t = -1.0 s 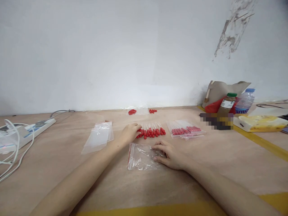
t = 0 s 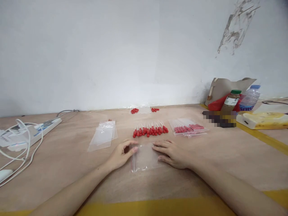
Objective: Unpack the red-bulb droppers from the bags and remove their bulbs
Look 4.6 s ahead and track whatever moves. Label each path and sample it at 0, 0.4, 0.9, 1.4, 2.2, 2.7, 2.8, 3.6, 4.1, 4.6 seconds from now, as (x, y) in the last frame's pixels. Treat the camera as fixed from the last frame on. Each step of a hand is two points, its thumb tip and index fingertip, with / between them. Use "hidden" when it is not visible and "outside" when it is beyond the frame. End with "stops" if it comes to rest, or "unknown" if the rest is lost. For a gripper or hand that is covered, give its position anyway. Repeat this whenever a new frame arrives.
clear zip bag: (148, 157) (135, 158) (103, 133) (103, 132) (101, 134) stops
clear zip bag: (181, 127) (181, 127) (181, 127) (181, 127) (179, 134) (171, 152) (166, 156) (148, 151) (150, 152) (152, 159)
left hand: (137, 149)/(139, 145) (129, 149)/(123, 151) (105, 135)/(102, 130) (109, 140)/(109, 134) (126, 147)/(131, 144) (129, 149)/(132, 148) (131, 150)/(134, 150) (140, 148)/(136, 147) (141, 152)/(135, 145) (142, 157)/(141, 149)
right hand: (159, 159)/(151, 148) (157, 148)/(155, 147) (143, 130)/(145, 131) (146, 130)/(149, 130) (176, 139)/(174, 137) (179, 155)/(175, 148) (173, 150)/(169, 148) (151, 160)/(147, 145) (150, 151)/(148, 146) (140, 151)/(136, 153)

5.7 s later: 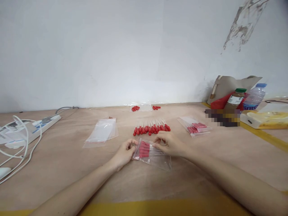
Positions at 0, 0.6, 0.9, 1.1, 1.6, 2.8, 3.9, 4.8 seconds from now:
bunch of red-bulb droppers: hidden (149, 154) (149, 153) (148, 152) (146, 152) (134, 151) (123, 125) (130, 130)
left hand: (139, 146)/(138, 145) (142, 156)/(141, 152) (146, 158)/(140, 152) (143, 154)/(140, 150) (144, 153)/(140, 151) (132, 155)/(130, 150) (124, 126)/(123, 126) (130, 137)/(130, 129)
right hand: (154, 146)/(154, 145) (158, 152)/(158, 149) stops

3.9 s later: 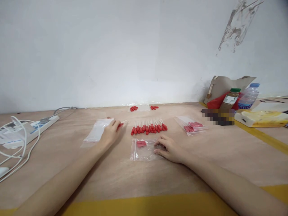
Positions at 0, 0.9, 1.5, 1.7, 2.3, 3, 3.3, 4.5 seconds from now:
bunch of red-bulb droppers: (121, 125) (127, 130) stops
bunch of red-bulb droppers: (145, 144) (145, 144) (145, 144) (145, 144) (143, 147) (134, 142) (103, 123) (123, 131)
left hand: (122, 125)/(121, 126) (128, 136)/(128, 129) (129, 144)/(126, 146) (139, 147)/(138, 146) (139, 150)/(135, 148) (133, 143)/(132, 139) (100, 122)/(98, 120) (128, 137)/(125, 127)
right hand: (156, 151)/(156, 148) (156, 152)/(156, 148) (156, 151)/(155, 145) (156, 152)/(152, 142) stops

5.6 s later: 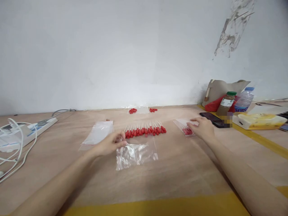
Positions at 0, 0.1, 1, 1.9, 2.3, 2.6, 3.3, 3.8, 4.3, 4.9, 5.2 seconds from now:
clear zip bag: (136, 154) (125, 133) (100, 132) stops
clear zip bag: (188, 126) (190, 126) hidden (141, 157) (141, 157) (138, 164) (138, 164) (138, 159) (141, 159) (139, 154) (139, 155)
left hand: (127, 143)/(123, 141) (114, 131)/(110, 128) (102, 134)/(102, 132) (141, 167)/(144, 145) (142, 167)/(145, 147) (146, 151)/(154, 148) (149, 154)/(150, 157) (143, 147)/(149, 150) (140, 163)/(144, 146) (139, 159)/(143, 148) (139, 160)/(143, 148)
right hand: (188, 123)/(191, 121) (194, 123)/(200, 122) unknown

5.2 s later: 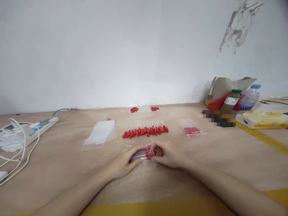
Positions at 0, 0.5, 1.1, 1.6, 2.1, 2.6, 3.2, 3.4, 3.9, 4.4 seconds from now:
bunch of red-bulb droppers: (148, 155) (155, 155) (184, 116) (171, 126) (172, 129) (171, 129) (171, 128) (171, 129) (170, 126) (170, 129)
right hand: (157, 159)/(154, 154) (160, 161)/(159, 154) (187, 118)/(190, 116) (170, 128)/(172, 127) (170, 128)/(171, 128) (170, 133)/(171, 128) (174, 132)/(171, 126) (177, 132)/(172, 128) (175, 126)/(172, 124) (170, 131)/(168, 130)

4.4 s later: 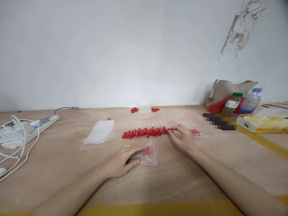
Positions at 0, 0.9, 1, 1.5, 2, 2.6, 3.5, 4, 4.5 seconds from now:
clear zip bag: (143, 155) (146, 158) stops
bunch of red-bulb droppers: (143, 151) (147, 154) (147, 154) (150, 157) (149, 157) (159, 154) (175, 134) (171, 118) (166, 127)
left hand: (139, 162)/(146, 148) (141, 170)/(147, 150) (141, 170)/(148, 150) unknown
right hand: (170, 132)/(168, 131) (153, 159)/(154, 151) (152, 159)/(152, 150) (157, 154)/(157, 149) (160, 153)/(160, 151) (162, 161)/(159, 155) (181, 127)/(179, 125) (173, 121)/(169, 118) (169, 129)/(162, 128)

